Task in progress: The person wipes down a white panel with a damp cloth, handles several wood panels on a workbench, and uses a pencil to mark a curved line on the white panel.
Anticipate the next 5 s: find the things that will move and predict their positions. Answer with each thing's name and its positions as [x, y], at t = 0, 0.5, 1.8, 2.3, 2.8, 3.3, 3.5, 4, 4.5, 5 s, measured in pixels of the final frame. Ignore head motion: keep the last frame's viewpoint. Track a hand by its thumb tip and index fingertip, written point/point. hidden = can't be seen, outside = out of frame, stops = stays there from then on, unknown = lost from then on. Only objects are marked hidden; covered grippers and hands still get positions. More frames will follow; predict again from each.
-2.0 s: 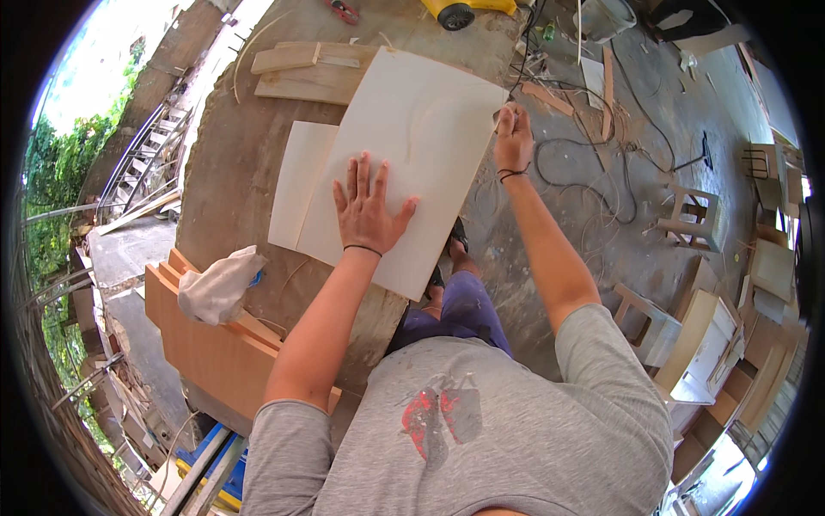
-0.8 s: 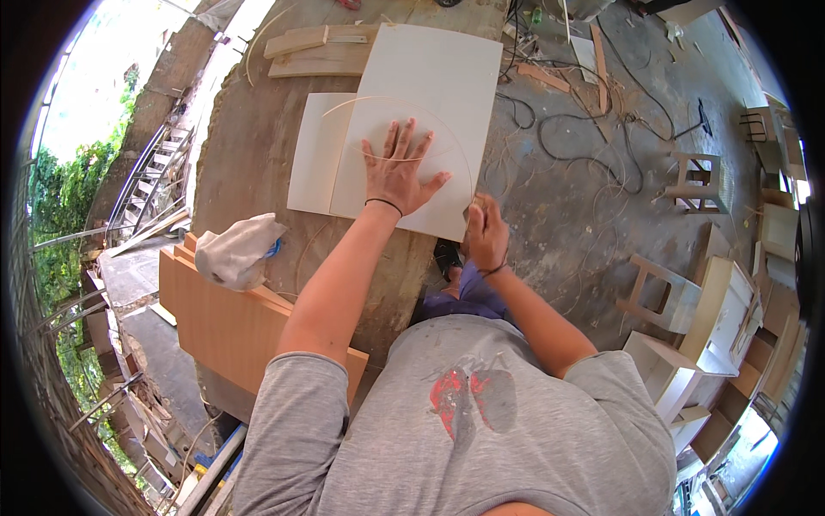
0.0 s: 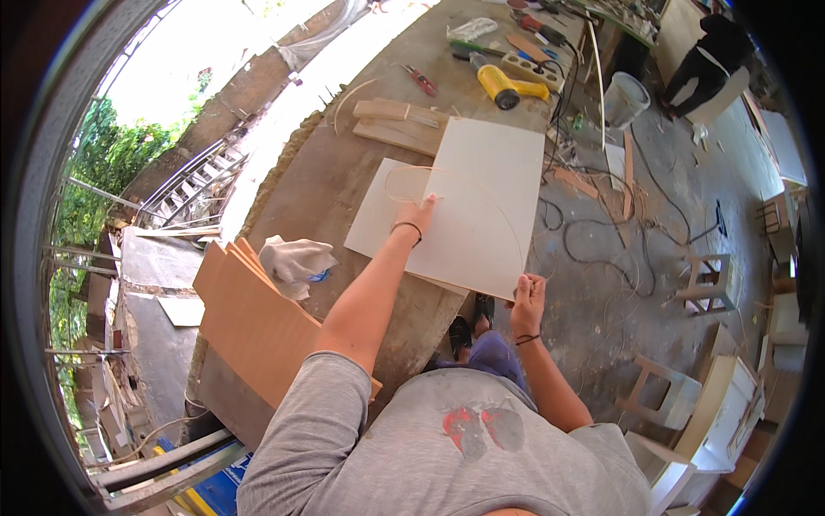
large white laminated panel: [477, 206] [453, 218] [451, 207] [443, 213] [440, 218] [433, 219] [474, 205] [503, 214] [540, 218] [504, 199]
small edge trimmer block: [521, 286] [540, 228] [542, 206] [523, 256] [509, 304] [499, 292] [534, 274] [555, 198] [556, 195] [568, 205]
thin curled edge banding strips: [415, 174] [444, 245] [445, 166] [435, 178] [426, 189] hidden hidden hidden hidden [510, 195]
left hand: [436, 196]/[421, 208] [415, 259]/[440, 254] [477, 260]/[468, 223] [479, 258]/[470, 221] [483, 255]/[474, 218] [389, 201]/[368, 188] [390, 192]/[363, 183] [408, 253]/[388, 250] [454, 260]/[450, 227] [462, 262]/[466, 228]
right hand: [524, 276]/[522, 277] [542, 214]/[531, 221] [547, 199]/[546, 199] [527, 251]/[527, 246] [510, 298]/[514, 292] [507, 285]/[507, 282] [531, 270]/[531, 266] [548, 194]/[547, 190] [547, 196]/[540, 185] [566, 203]/[563, 197]

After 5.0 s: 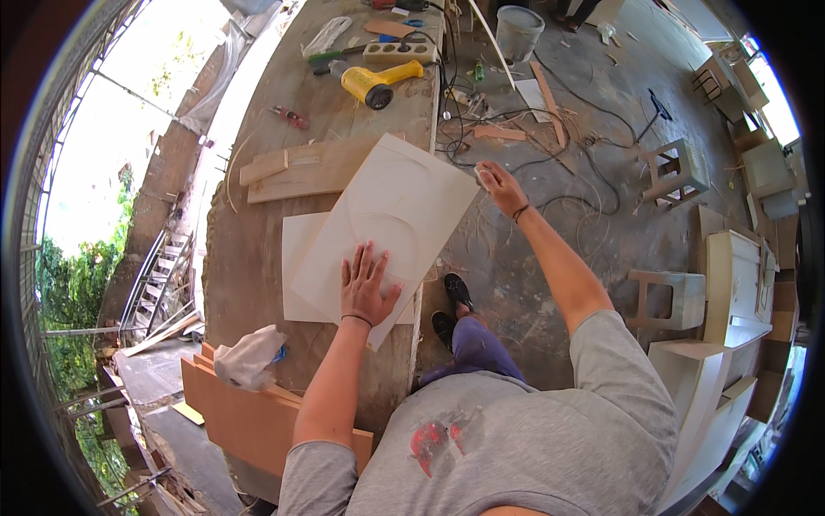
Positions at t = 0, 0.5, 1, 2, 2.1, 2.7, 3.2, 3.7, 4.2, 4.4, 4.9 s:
small edge trimmer block: [483, 174] [478, 168] [494, 172] [461, 237] [480, 229] [489, 187] [408, 125] [319, 146] [321, 139] [319, 140] [322, 134]
thin curled edge banding strips: [393, 222] [391, 216] [391, 216] [394, 212] [392, 213] [355, 232] [264, 269] [196, 299] [503, 393] hidden hidden
left hand: [397, 286]/[385, 251] [400, 283]/[387, 250] [401, 284]/[387, 251] [401, 281]/[385, 250] [402, 279]/[384, 248] [364, 253]/[352, 254] [278, 272]/[291, 263] [195, 286]/[210, 278] [527, 382]/[539, 391] [515, 373]/[525, 386] [387, 338]/[386, 346]
right hand: [480, 174]/[476, 168] [480, 164]/[476, 157] [490, 167]/[496, 162] [466, 230]/[468, 225] [488, 222]/[488, 219] [491, 177]/[493, 177] [412, 128]/[411, 120] [330, 162]/[326, 153] [330, 156]/[330, 152] [326, 156]/[327, 154] [321, 155]/[319, 147]

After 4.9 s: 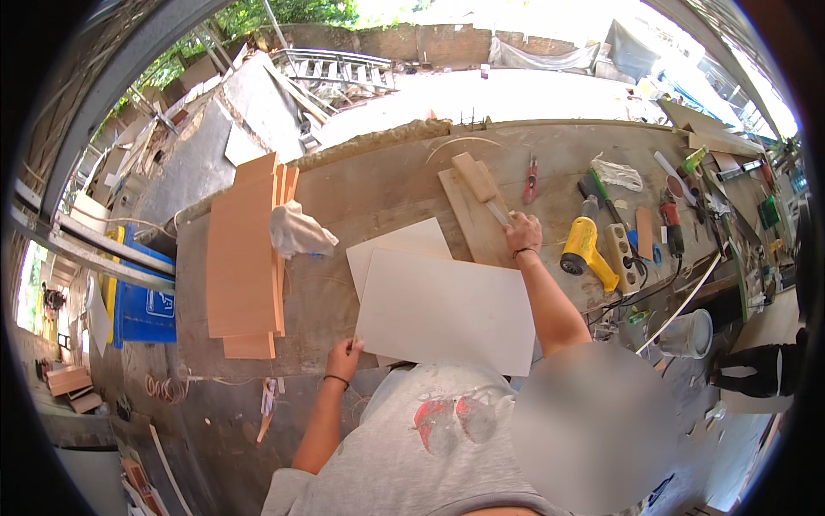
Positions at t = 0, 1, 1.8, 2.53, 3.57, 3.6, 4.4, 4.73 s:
flat metal scraper blade: [500, 215] [563, 364] [501, 363] [473, 362] [474, 362] [467, 360] [485, 352] [536, 337]
left hand: [363, 342]/[355, 340] [396, 313]/[385, 301] [442, 283]/[432, 257] stops
right hand: [507, 224]/[514, 218] [568, 361]/[564, 357] [499, 369]/[503, 367] [476, 371]/[477, 365] [483, 369]/[482, 364] [481, 370]/[481, 365] [490, 364]/[487, 359] [527, 353]/[527, 346]

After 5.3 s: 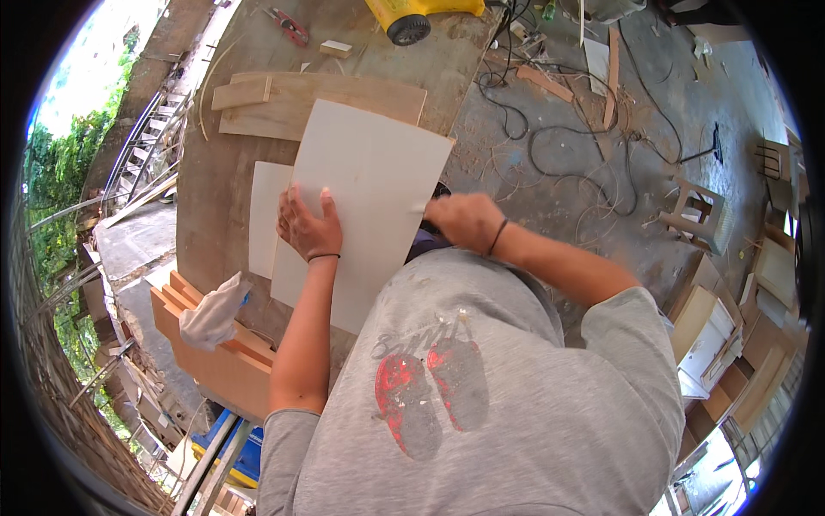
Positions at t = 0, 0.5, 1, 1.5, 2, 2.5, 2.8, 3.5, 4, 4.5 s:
flat metal scraper blade: [423, 208] [430, 192] [459, 124] [454, 145] [434, 202] [429, 202] [436, 184] [483, 115] [488, 100] [537, 149]
right hand: [446, 202]/[442, 201] [450, 187]/[447, 185] [467, 153]/[462, 150] [464, 165]/[456, 161] [451, 199]/[445, 196] [453, 185]/[446, 184] [455, 180]/[453, 181] [484, 143]/[479, 140] [499, 116]/[501, 114] [532, 146]/[531, 143]

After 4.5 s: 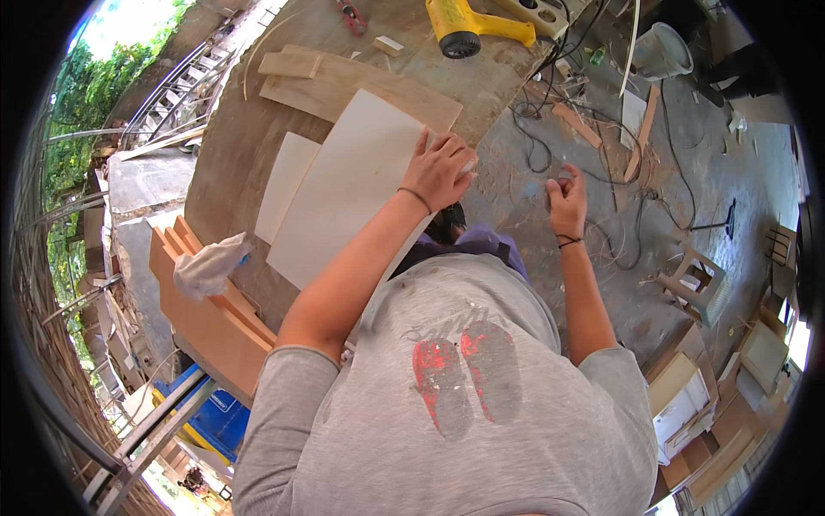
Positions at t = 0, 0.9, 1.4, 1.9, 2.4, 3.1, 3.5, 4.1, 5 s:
large white laminated panel: [365, 191] [369, 199] [368, 212] [372, 211] hidden hidden hidden hidden hidden
flat metal scraper blade: [554, 184] [492, 163] [418, 240] [490, 146] [354, 333] [361, 315] [399, 251] [368, 306] [353, 340]
left hand: [470, 174]/[471, 153] [346, 232]/[328, 203] [357, 225]/[335, 196] [355, 224]/[333, 194] unknown
right hand: [550, 181]/[550, 178] [495, 178]/[496, 168] [419, 255]/[414, 247] [487, 163]/[481, 146] [374, 331]/[358, 319] [378, 317]/[369, 307] [410, 268]/[399, 256] [383, 316]/[369, 305] [372, 334]/[355, 322]

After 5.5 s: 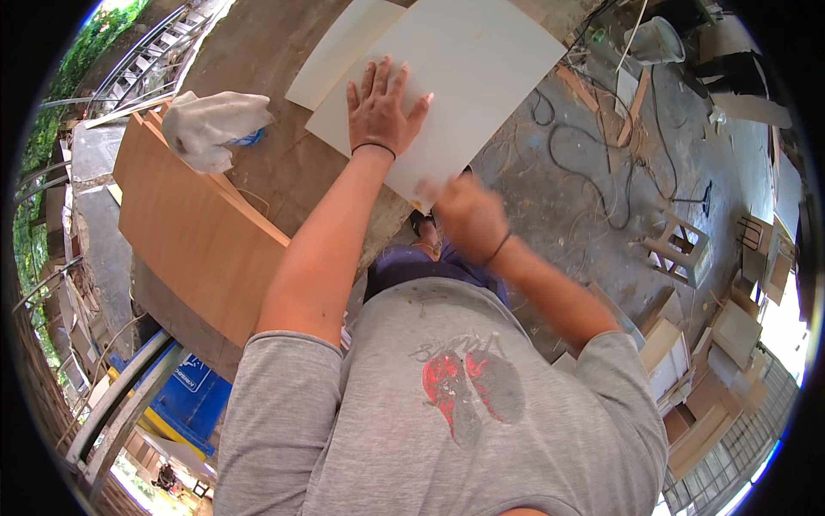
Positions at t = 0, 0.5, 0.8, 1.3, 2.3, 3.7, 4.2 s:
flat metal scraper blade: [425, 191] [472, 136] [401, 217] [470, 143] [504, 98] [513, 81] [540, 53]
right hand: [446, 206]/[428, 187] [467, 172]/[456, 146] [430, 222]/[409, 203] [501, 138]/[482, 128] [534, 98]/[512, 85] [503, 96]/[498, 89] [543, 72]/[536, 55]

